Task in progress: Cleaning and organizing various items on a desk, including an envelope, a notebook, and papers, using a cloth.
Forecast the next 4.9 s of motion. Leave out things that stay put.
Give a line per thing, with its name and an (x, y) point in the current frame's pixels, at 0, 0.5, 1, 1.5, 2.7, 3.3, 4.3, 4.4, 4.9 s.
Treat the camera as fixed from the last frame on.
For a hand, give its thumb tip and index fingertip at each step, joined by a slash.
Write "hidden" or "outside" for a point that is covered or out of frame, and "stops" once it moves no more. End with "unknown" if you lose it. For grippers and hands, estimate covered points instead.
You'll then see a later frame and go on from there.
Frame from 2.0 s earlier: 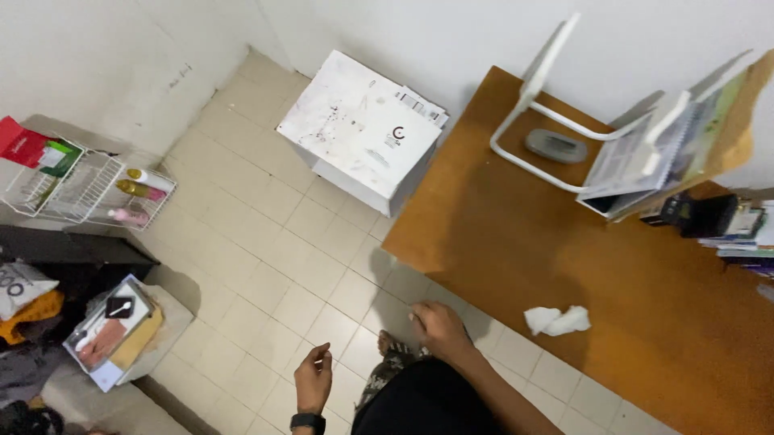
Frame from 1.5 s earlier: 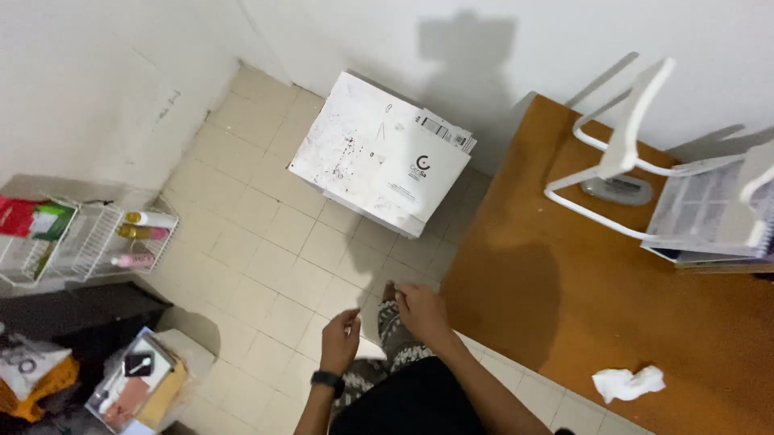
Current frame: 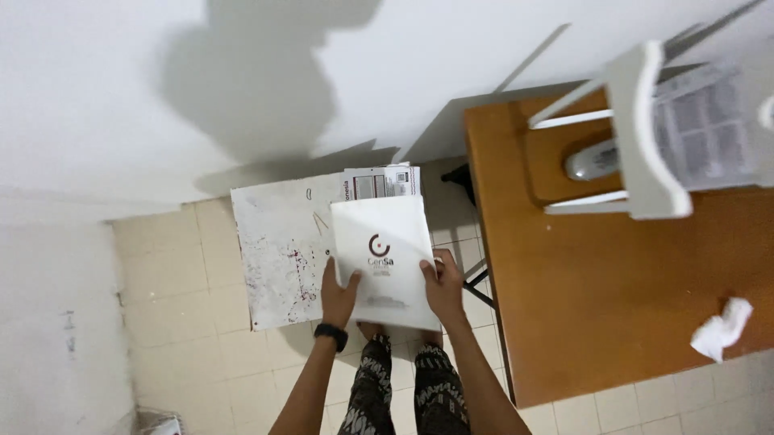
crumpled white cloth: (722, 329) (722, 329) (723, 330) outside outside outside outside outside outside
white GenSa envelope: (383, 261) (554, 422) outside outside outside outside outside outside outside
left hand: (360, 272)/(333, 258) outside/(501, 391) outside outside/(764, 375) outside outside outside outside outside
right hand: (425, 261)/(426, 259) (617, 410)/(617, 399) (761, 373)/(773, 353) outside outside outside outside outside outside

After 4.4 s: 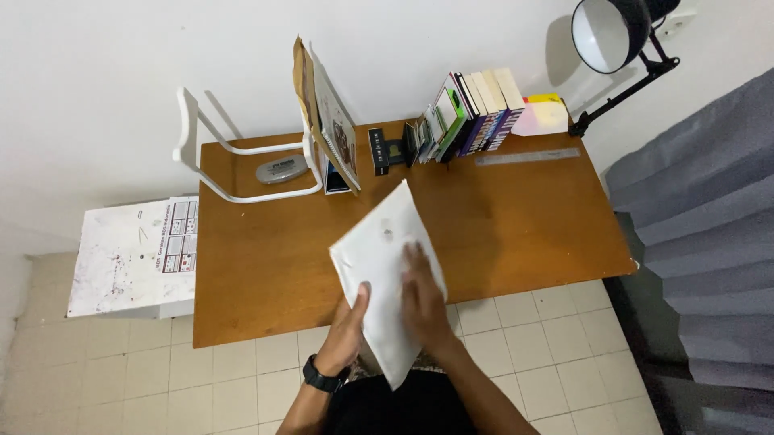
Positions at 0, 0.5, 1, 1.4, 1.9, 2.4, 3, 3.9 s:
crumpled white cloth: (379, 270) (392, 258) (403, 247) (378, 268) (428, 263) (474, 258) (441, 263) (410, 268)
white GenSa envelope: (387, 275) (398, 288) (393, 260) (378, 232) (383, 221) (394, 240) (379, 249) (365, 215)
left hand: (362, 285)/(375, 260) (378, 290)/(397, 293) (374, 281)/(376, 291) (366, 270)/(364, 288) (353, 253)/(310, 234) (376, 259)/(372, 243) (348, 272)/(352, 256) (351, 246)/(350, 242)
right hand: (406, 280)/(406, 250) (424, 225)/(416, 221) (410, 271)/(406, 249) (387, 306)/(388, 272) (439, 277)/(444, 299) (461, 274)/(470, 255) (374, 258)/(380, 228) (409, 204)/(409, 202)

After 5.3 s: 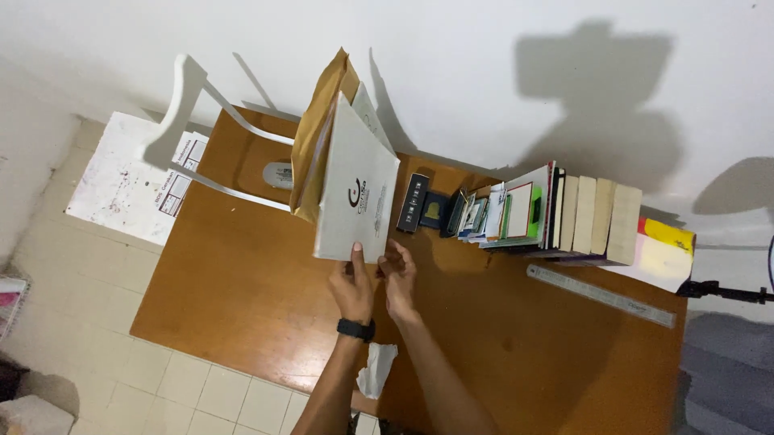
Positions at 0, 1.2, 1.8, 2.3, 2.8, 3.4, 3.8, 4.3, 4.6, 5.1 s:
white GenSa envelope: (356, 187) (369, 177) (374, 173) (375, 174) (370, 175) (373, 171) hidden hidden hidden hidden
left hand: (358, 247)/(358, 244) (365, 240)/(360, 236) (364, 244)/(358, 235) (364, 244)/(356, 235) (369, 248)/(359, 236) (346, 284)/(343, 268) (258, 404)/(262, 396) outside (82, 394)/(94, 385) (121, 232)/(129, 226)
right hand: (381, 256)/(389, 240) (370, 243)/(380, 225) (369, 246)/(381, 221) (369, 239)/(377, 218) (374, 224)/(374, 230) (375, 271)/(378, 246) (292, 380)/(291, 369) (142, 422)/(146, 411) (80, 362)/(81, 352) (127, 226)/(139, 225)

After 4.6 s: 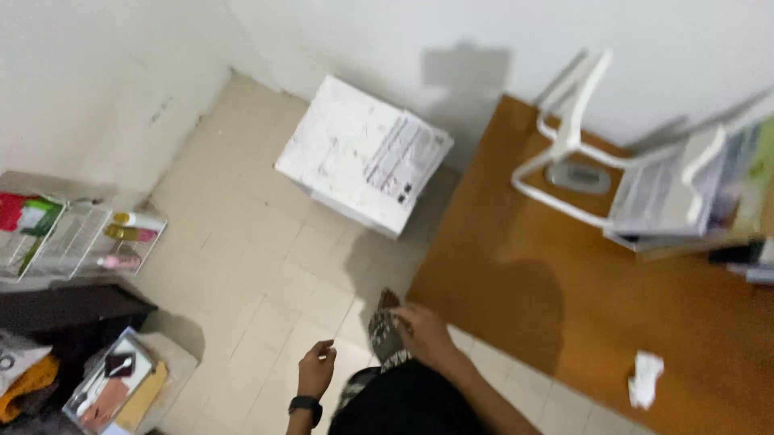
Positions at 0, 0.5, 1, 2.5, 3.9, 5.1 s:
crumpled white cloth: (646, 379) (646, 379) (646, 379) (646, 379) outside outside
BDS Indonesia printed sheet: (406, 160) (406, 160) (411, 150) (491, 283) outside outside
left hand: (335, 344)/(336, 336) (363, 196)/(362, 191) (389, 178)/(387, 159) (452, 263)/(457, 251) outside outside/(749, 425)
right hand: (397, 318)/(390, 308) (388, 193)/(390, 193) (412, 175)/(431, 182) (569, 350)/(568, 359) outside outside

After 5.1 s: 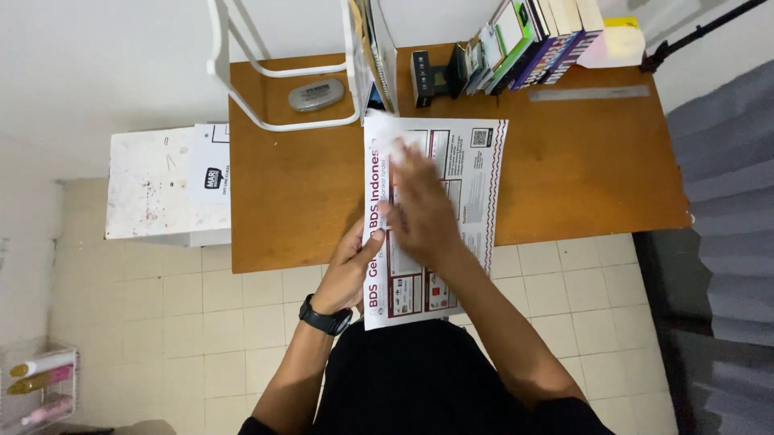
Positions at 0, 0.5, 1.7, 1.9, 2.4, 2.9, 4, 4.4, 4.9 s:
crumpled white cloth: (394, 140) (424, 193) (413, 203) (411, 204) (449, 148) (418, 208) (389, 220) stops
BDS Indonesia printed sheet: (432, 220) (395, 173) (427, 215) (422, 206) (436, 199) (412, 175) (367, 142) (436, 176) (427, 66)
left hand: (380, 228)/(389, 204) (358, 203)/(362, 185) (388, 228)/(368, 202) (428, 249)/(403, 197) (428, 254)/(433, 208) (398, 229)/(393, 192) (378, 219)/(364, 170) (393, 168)/(388, 148) (414, 101)/(412, 113)
right hand: (393, 195)/(401, 150) (410, 243)/(417, 205) (464, 204)/(476, 209) (434, 248)/(424, 223) (463, 203)/(447, 166) (424, 240)/(415, 218) (380, 237)/(389, 221) (496, 203)/(497, 198) (431, 144)/(438, 118)

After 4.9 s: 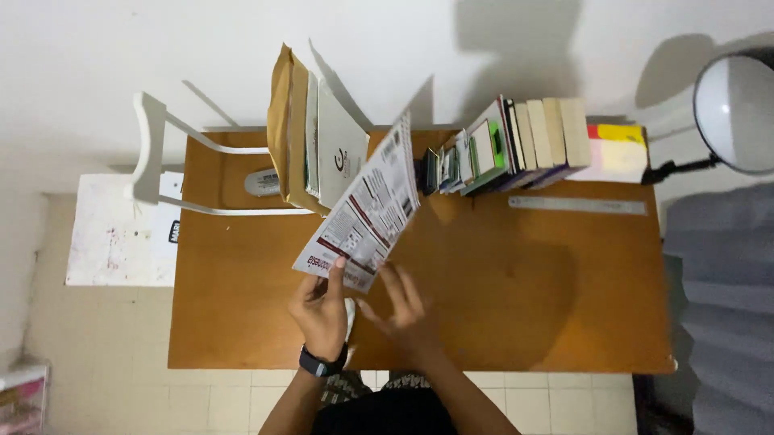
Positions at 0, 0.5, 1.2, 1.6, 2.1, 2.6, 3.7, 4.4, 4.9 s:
BDS Indonesia printed sheet: (366, 211) (342, 155) (341, 146) (340, 151) (340, 151) hidden hidden hidden hidden
white MARI Offline Class booklet: (169, 220) (169, 220) (169, 220) (169, 220) (169, 220) (169, 220) (169, 220) (183, 210) (149, 220)
left hand: (339, 263)/(337, 277) (356, 212)/(350, 206) (364, 203)/(345, 198) (371, 215)/(338, 205) (356, 269)/(347, 249) outside/(214, 422) (128, 286)/(134, 277) (171, 249)/(163, 236) (152, 256)/(155, 253)
right hand: (365, 296)/(366, 283) (371, 231)/(364, 214) (353, 228)/(357, 202) (354, 208)/(355, 201) (364, 231)/(361, 215) (266, 369)/(259, 356) (183, 264)/(195, 259) (212, 247)/(226, 247) (160, 253)/(162, 255)

